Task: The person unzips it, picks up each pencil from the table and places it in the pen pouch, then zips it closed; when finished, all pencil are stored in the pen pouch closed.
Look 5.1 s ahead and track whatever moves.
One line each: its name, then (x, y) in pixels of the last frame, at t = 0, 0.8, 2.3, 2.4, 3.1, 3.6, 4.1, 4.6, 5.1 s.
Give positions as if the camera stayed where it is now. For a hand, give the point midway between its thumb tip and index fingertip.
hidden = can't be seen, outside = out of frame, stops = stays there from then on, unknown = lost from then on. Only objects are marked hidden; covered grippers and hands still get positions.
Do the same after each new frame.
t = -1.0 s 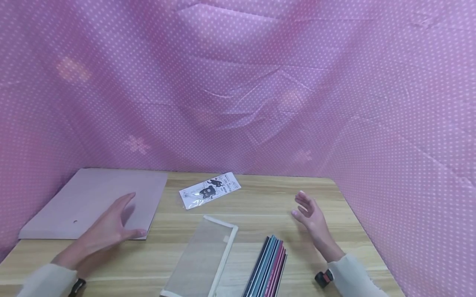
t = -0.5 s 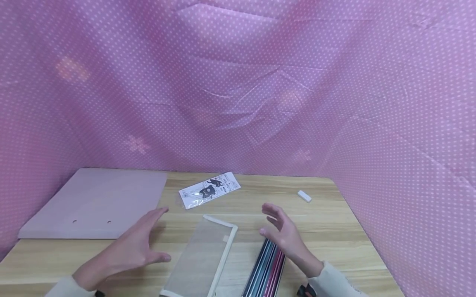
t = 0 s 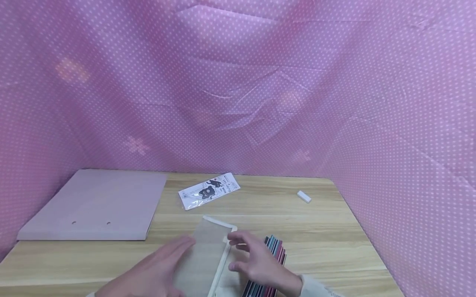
translucent mesh zip pen pouch: (202, 259) (207, 253) (218, 227) (219, 223) (221, 219) (225, 216) stops
left hand: (190, 266) (201, 283) (209, 243) (209, 238) (214, 228) (221, 225) stops
right hand: (225, 250) (207, 291) (221, 245) (222, 239) (224, 223) (225, 221) (225, 220) (225, 220) (228, 216)

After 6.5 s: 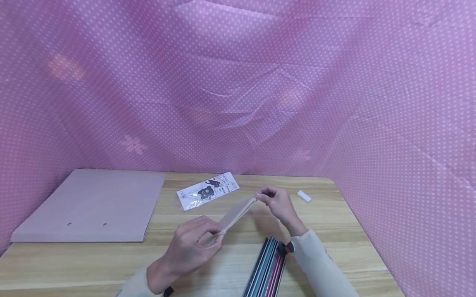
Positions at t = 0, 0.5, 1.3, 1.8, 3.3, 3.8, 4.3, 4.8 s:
translucent mesh zip pen pouch: (231, 218) (234, 217) (234, 217) (234, 214) (228, 215) (224, 225) stops
left hand: (219, 234) (218, 234) (219, 234) (220, 236) (224, 223) (214, 216) stops
right hand: (254, 195) (259, 194) (259, 192) (253, 193) (225, 221) (235, 224) (238, 227) (241, 228)

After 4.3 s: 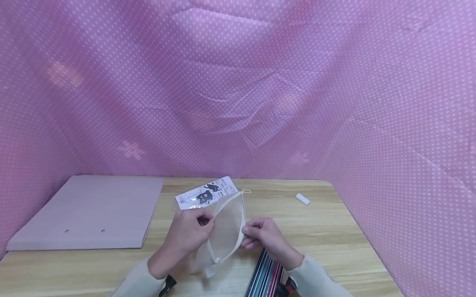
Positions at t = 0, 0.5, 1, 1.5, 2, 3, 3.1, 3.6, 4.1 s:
black striped pencil: (254, 272) (254, 272) (254, 272) (254, 272) (252, 281) (254, 261) (257, 254) (256, 219) (247, 210)
right hand: (237, 231) (240, 231) (248, 236) (245, 277) (249, 279) (246, 267) (246, 262) (250, 215) (248, 201)

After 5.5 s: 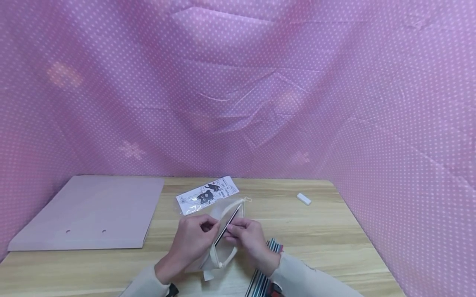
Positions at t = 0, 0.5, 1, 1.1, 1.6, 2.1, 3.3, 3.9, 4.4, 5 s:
translucent mesh zip pen pouch: (221, 248) (219, 247) (220, 243) (219, 243) (223, 236) stops
black striped pencil: (254, 280) (254, 280) (254, 280) (254, 280) (254, 280) (254, 280) (254, 280) (256, 281) (257, 275) (259, 258)
right hand: (224, 224) (223, 222) (224, 221) (225, 220) (251, 203) (251, 214) (249, 285) (252, 284) (250, 283) (246, 265)

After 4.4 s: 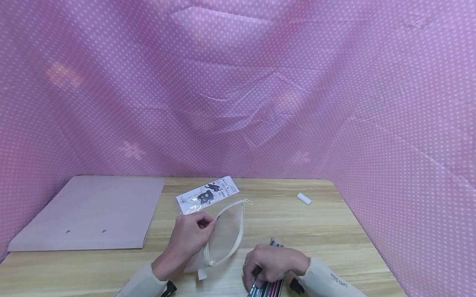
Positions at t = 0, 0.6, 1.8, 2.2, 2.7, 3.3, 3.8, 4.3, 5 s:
translucent mesh zip pen pouch: (224, 235) (224, 236) (223, 236) (223, 236) (223, 238) (222, 245) (222, 246) (220, 242) (224, 236)
black striped pencil: (257, 276) (258, 259) (257, 212) (248, 209) (236, 219) (229, 227) (225, 225) (218, 226) hidden
right hand: (251, 283) (246, 265) (256, 198) (253, 199) (241, 209) (229, 222) (226, 223) (226, 219) (246, 208)

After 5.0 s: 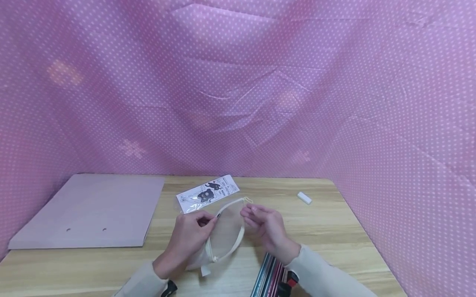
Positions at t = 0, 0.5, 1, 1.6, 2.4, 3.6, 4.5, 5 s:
teal striped pencil: (261, 270) (261, 270) (261, 270) (261, 270) (264, 279) (265, 246) (244, 209) (232, 224)
right hand: (246, 207) (253, 216) (246, 259) (256, 280) (259, 277) (250, 236) (250, 196) (237, 209)

